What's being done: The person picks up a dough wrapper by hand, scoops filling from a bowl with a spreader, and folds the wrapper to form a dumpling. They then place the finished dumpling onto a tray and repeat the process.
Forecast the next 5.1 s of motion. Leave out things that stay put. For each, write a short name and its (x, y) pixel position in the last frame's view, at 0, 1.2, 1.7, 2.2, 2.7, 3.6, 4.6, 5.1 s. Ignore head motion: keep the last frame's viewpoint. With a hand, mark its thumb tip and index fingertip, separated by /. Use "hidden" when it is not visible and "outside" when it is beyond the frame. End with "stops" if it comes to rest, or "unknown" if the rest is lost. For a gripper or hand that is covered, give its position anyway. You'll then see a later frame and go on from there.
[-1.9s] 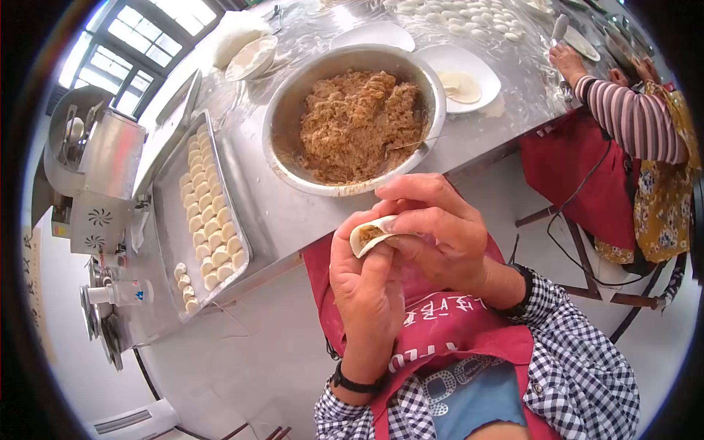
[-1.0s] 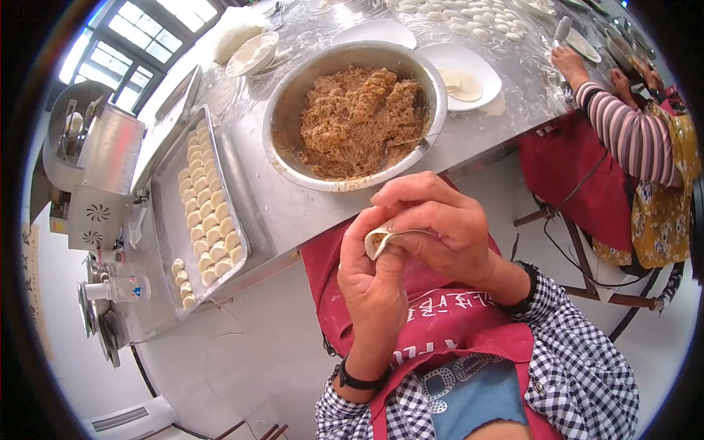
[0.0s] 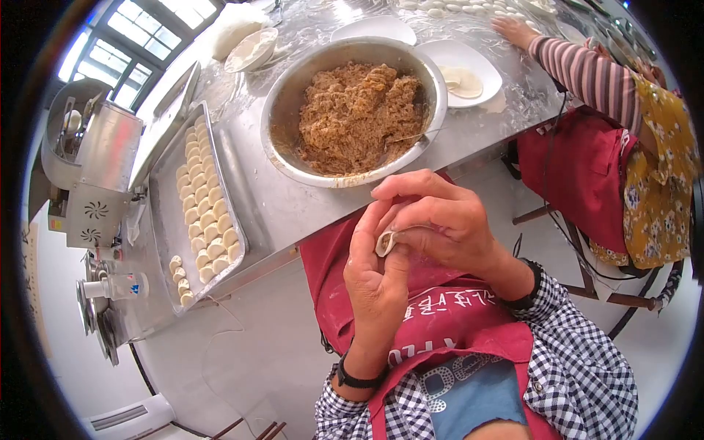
white dumpling with filling: (387, 242) (395, 234) (394, 239) (397, 241) (395, 238) (382, 235) (386, 234) (405, 232)
flat metal spreader: (406, 137) (396, 132) (452, 160) (445, 192) (429, 223) (397, 137) (408, 140) (408, 140)
left hand: (405, 235)/(380, 199) (388, 237)/(388, 202) (392, 235)/(389, 208) (396, 234)/(389, 208) (394, 232)/(388, 208) (375, 235)/(373, 208) (391, 238)/(381, 202) (404, 243)/(395, 206)
right hand: (396, 235)/(397, 225) (400, 131)/(398, 121) (502, 128)/(489, 125) (492, 166)/(478, 158) (480, 231)/(478, 214) (418, 138)/(415, 130) (392, 233)/(396, 220) (399, 233)/(401, 222)

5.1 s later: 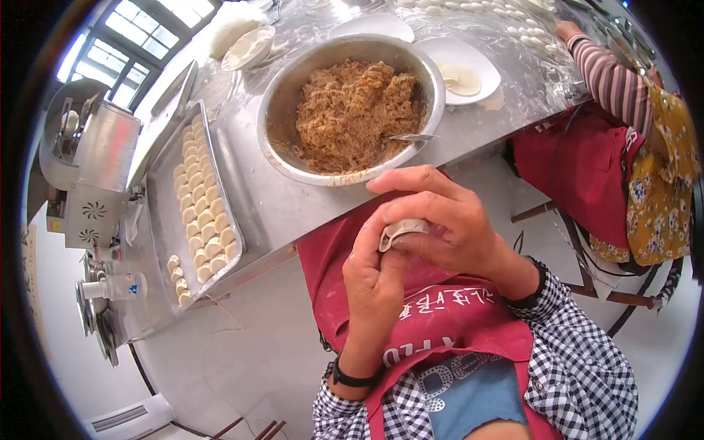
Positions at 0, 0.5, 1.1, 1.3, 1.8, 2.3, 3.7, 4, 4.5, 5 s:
white dumpling with filling: (403, 231) (397, 230) (404, 233) (406, 237) (410, 242) (406, 244) (411, 245) (410, 249) (412, 247) (400, 247)
left hand: (401, 242)/(392, 205) (393, 235)/(388, 204) (399, 241)/(387, 200) (397, 240)/(384, 201) (392, 237)/(398, 202) (378, 231)/(397, 204) (351, 240)/(398, 212) (358, 242)/(404, 214) (352, 245)/(401, 220) (361, 239)/(397, 221)
right hand: (397, 232)/(398, 221) (394, 230)/(398, 218) (395, 233)/(396, 226) (397, 234)/(394, 221) (396, 234)/(401, 225) (395, 238)/(396, 229) (401, 270)/(393, 236) (404, 272)/(405, 252) (400, 266)/(393, 235) (404, 249)/(402, 242)

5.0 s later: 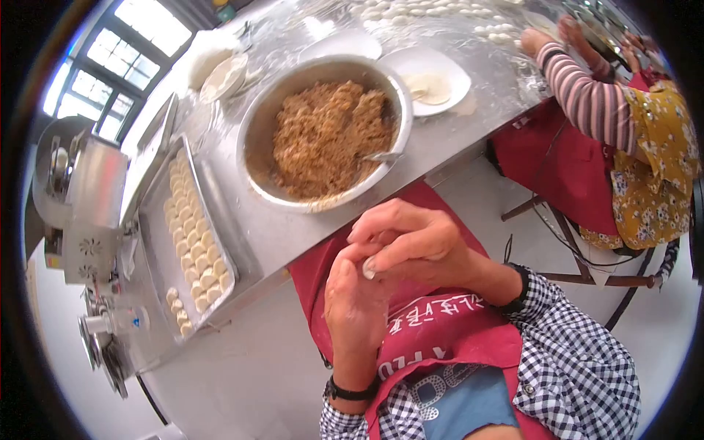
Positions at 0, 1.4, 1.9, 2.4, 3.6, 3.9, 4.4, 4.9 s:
white dumpling with filling: (376, 267) (400, 250) (400, 252) (412, 268) (409, 265) (410, 271) (406, 268) (401, 265)
left hand: (338, 263)/(371, 242) (358, 242)/(386, 224) (358, 243)/(387, 223) (373, 253)/(407, 231) (368, 255)/(408, 232) (369, 260)/(408, 235) (365, 260)/(409, 236) (355, 253)/(399, 228)
right hand: (380, 269)/(377, 263) (470, 108)/(473, 105) (474, 105)/(473, 105) (409, 261)/(408, 256) (409, 288)/(407, 272) (411, 285)/(406, 260) (406, 282)/(409, 272) (395, 275)/(394, 265)

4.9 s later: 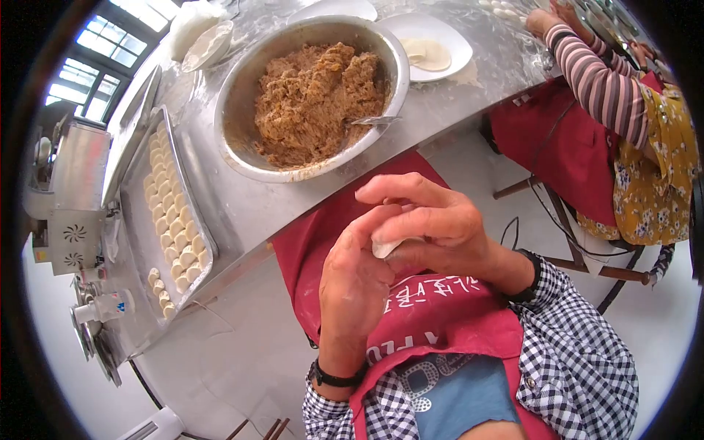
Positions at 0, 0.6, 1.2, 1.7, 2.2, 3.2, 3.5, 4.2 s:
white dumpling with filling: (393, 244) (368, 238) (356, 232) (344, 237) (345, 240) (341, 240) (341, 244) (348, 237)
left hand: (339, 229)/(391, 201) (347, 226)/(373, 197) (329, 226)/(355, 194) (306, 222)/(336, 186) (311, 221)/(335, 188) (309, 221)/(336, 192) (311, 223)/(337, 191) (312, 227)/(336, 199)
right hand: (386, 255)/(386, 244) (368, 236)/(371, 223) (356, 232)/(358, 227) (346, 240)/(345, 220) (341, 232)/(336, 218) (343, 240)/(333, 212) (339, 243)/(335, 223) (349, 245)/(345, 224)

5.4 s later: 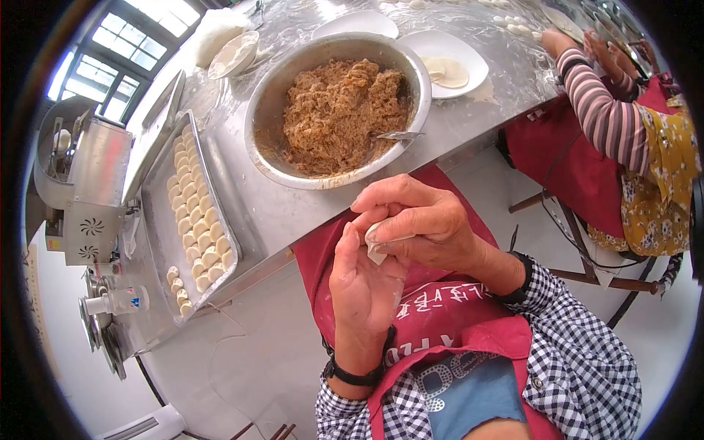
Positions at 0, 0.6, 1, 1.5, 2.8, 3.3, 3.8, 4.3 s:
left hand: (342, 228)/(379, 203) (342, 226)/(379, 201) (344, 227)/(378, 203) (348, 227)/(375, 203) (334, 230)/(360, 207) stops
right hand: (379, 249)/(376, 236) (375, 242)/(378, 239) (379, 244)/(382, 241) (380, 251)/(385, 245) (371, 243)/(369, 230) (373, 242)/(365, 222) (373, 243)/(365, 218) (369, 249)/(365, 216)

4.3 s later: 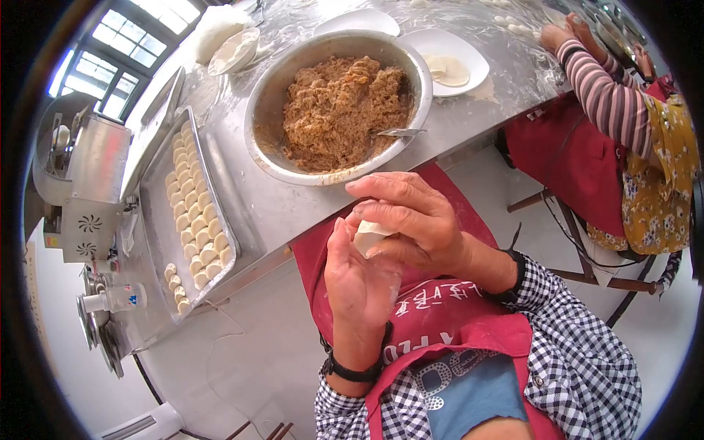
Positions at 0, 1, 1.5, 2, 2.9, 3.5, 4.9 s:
white dumpling with filling: (372, 235) (377, 232) (382, 241) (381, 248) (395, 253) (401, 247) (389, 238)
left hand: (332, 226)/(362, 200) (330, 226)/(370, 199) (332, 231)/(371, 205) (340, 225)/(386, 201) (357, 222)/(396, 207) (356, 221)/(396, 205) (338, 222)/(379, 203)
right hand: (370, 245)/(366, 212) (373, 239)/(369, 205) (380, 249)/(380, 220) (386, 257)/(388, 242) (394, 259)/(396, 248) (397, 254)/(400, 245) (380, 250)/(376, 233)

